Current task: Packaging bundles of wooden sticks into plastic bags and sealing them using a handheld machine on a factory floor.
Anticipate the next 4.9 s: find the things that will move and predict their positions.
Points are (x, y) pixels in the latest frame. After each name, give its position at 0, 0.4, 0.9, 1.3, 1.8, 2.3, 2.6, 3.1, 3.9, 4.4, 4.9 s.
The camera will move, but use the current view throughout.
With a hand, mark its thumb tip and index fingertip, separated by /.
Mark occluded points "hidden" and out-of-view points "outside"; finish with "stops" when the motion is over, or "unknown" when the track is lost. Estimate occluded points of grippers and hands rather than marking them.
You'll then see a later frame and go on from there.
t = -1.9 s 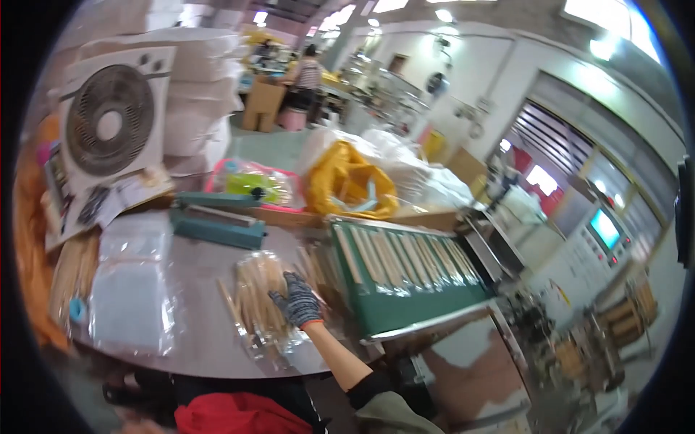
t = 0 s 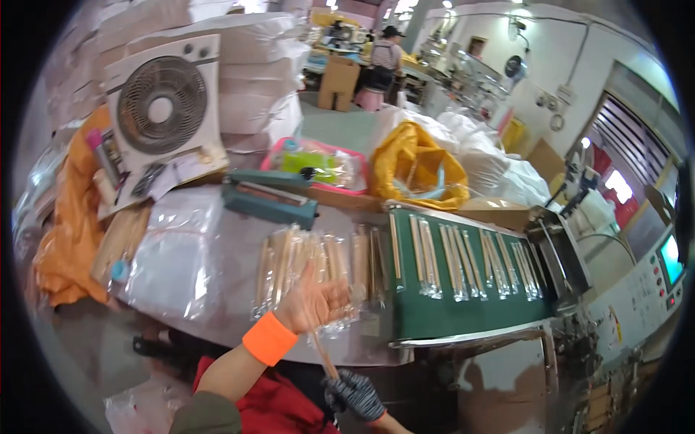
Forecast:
few wrapped wooden sticks: (324, 356) (269, 373) (314, 390) (240, 359) (280, 368) (339, 392) (551, 371) hidden hidden hidden hidden
wrapped pair of wooden sticks: hidden (179, 342) (140, 305) (218, 332) (268, 362) (315, 407) (295, 392) hidden hidden hidden hidden
left hand: (303, 264)/(340, 281) (213, 346)/(220, 320) (138, 287)/(144, 283) (224, 333)/(240, 333) (269, 382)/(277, 392) (308, 418)/(311, 430) (292, 398)/(299, 408) (298, 376)/(301, 380) (216, 346)/(211, 317) (157, 283)/(159, 280) (131, 239)/(126, 241)
right hand: (338, 372)/(331, 377) (297, 408)/(293, 411) (338, 415)/(335, 415) (260, 396)/(254, 399) (298, 372)/(294, 364) (377, 365)/(377, 364) (547, 393)/(550, 389) (471, 389)/(471, 389) (315, 268)/(312, 257) (359, 238)/(377, 231) (337, 274)/(361, 260)

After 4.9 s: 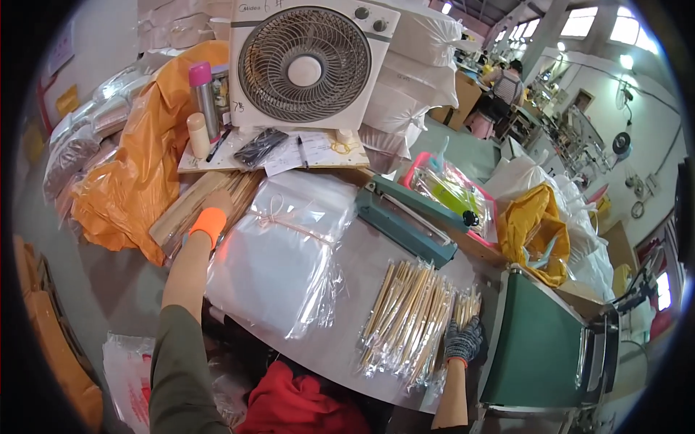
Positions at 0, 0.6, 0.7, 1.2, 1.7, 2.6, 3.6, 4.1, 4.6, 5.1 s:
bundle of wrapped wooden sticks: (407, 320) (407, 320) (407, 320) (396, 331) (341, 424) (352, 418) (318, 411) (333, 404) (394, 401) (383, 362)
small bunch of wooden sticks: hidden (222, 193) (245, 225) hidden hidden hidden hidden hidden hidden hidden
clear plastic bag: hidden hidden hidden hidden hidden (290, 269) (342, 377) (339, 395) (407, 387) (386, 356)
left hand: (229, 201)/(222, 199) (221, 207)/(225, 194) (222, 249)/(223, 241) (402, 318)/(398, 308) (343, 429)/(340, 388) (272, 298)/(265, 298) (298, 402)/(301, 390) (290, 432)/(299, 430) (357, 371)/(364, 371) (374, 371)/(372, 329)
right hand: (454, 323)/(479, 318) (453, 322)/(474, 315) (468, 318)/(487, 317) (404, 319)/(410, 307) (376, 401)/(391, 369) (347, 385)/(346, 380) outside/(355, 426) outside (491, 365)/(489, 364) (419, 351)/(419, 334)

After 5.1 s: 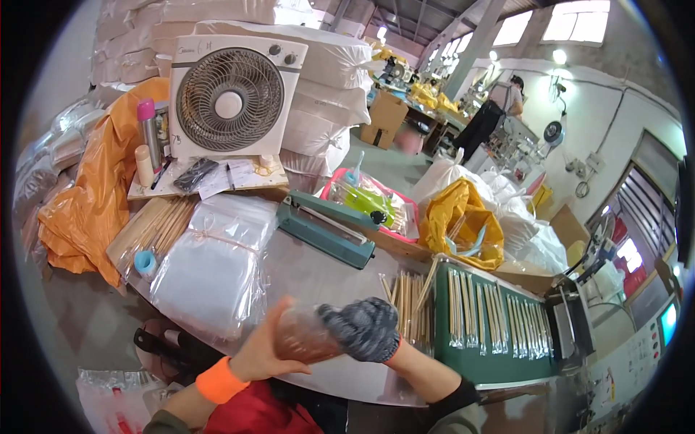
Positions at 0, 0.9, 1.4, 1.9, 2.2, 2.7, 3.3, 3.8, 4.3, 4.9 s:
bundle of wrapped wooden sticks: (304, 336) (308, 276) (319, 271) outside (167, 421) hidden hidden hidden hidden hidden
clear plastic bag: (306, 331) (312, 271) (322, 267) outside (167, 418) hidden hidden hidden hidden hidden
large red-printed plastic sack: (152, 404) (161, 418) (166, 425) outside outside outside hidden hidden hidden hidden
handheld bag stitching machine: (161, 345) (161, 345) (161, 345) (161, 345) (161, 345) (161, 345) (161, 345) (173, 351) (72, 367) (75, 378)
left hand: (303, 351)/(293, 310) (285, 272)/(271, 247) outside outside outside unknown
right hand: (336, 324)/(326, 303) (368, 235)/(369, 225) (341, 246)/(355, 236) outside/(179, 426) outside (151, 362)/(149, 364) (119, 409)/(115, 406) (167, 359)/(170, 359) unknown

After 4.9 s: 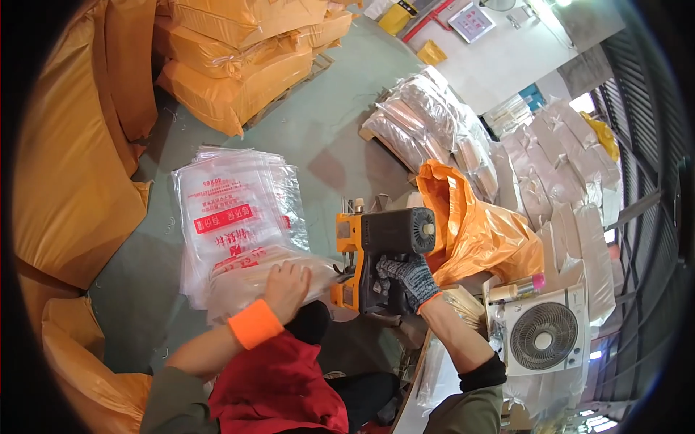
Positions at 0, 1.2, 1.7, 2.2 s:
large red-printed plastic sack: (261, 284) (214, 298) (188, 309) hidden
handheld bag stitching machine: (380, 258) (296, 284) (258, 300) (242, 295)
left hand: (304, 283)/(304, 277) (244, 328)/(242, 324) (207, 349)/(206, 343) (219, 308)/(228, 298)
right hand: (380, 263)/(383, 257) (288, 297)/(290, 295) (251, 316)/(255, 307) (253, 312)/(250, 311)

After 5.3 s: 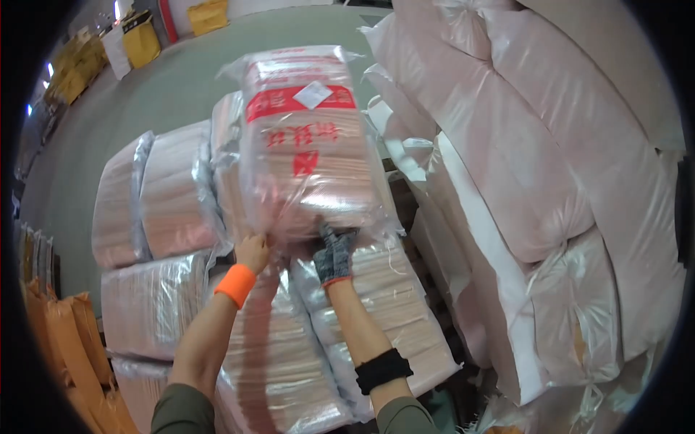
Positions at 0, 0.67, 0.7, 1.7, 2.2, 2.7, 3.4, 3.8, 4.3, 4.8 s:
right hand: (331, 229)/(350, 219) (333, 265)/(345, 242) (334, 287)/(342, 266) unknown

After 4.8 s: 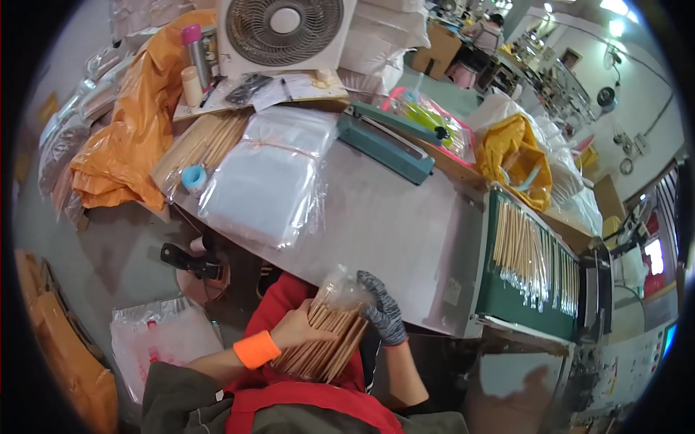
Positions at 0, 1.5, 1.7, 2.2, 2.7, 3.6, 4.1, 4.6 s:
teal heat sealer: (388, 143) (388, 143) (388, 143) (388, 143) (388, 143) (379, 135) (399, 134) (399, 134)
bundle of wrapped wooden sticks: (326, 334) (318, 337) (333, 338) (351, 318) (369, 240) (362, 197) (385, 189) (384, 186)
clear plastic bag: hidden (331, 287) (347, 288) (357, 303) (391, 230) (366, 189) (389, 184) (380, 184)
large red-printed plastic sack: (163, 345) (163, 345) (163, 345) (163, 345) (163, 345) (163, 345) (163, 345) (174, 383)
left hand: (341, 337)/(326, 295) (306, 352)/(306, 347) (296, 334)/(295, 319) (315, 313)/(325, 309) (343, 202)/(345, 196) (383, 156)/(379, 161) (229, 272)/(231, 273) (230, 370)/(231, 372)
right hand: (361, 301)/(368, 270) (332, 349)/(335, 329) (363, 360)/(370, 343) (387, 335)/(390, 317) (492, 233)/(494, 220) (433, 135)/(436, 128) (426, 156)/(425, 153) (399, 184)/(379, 190)

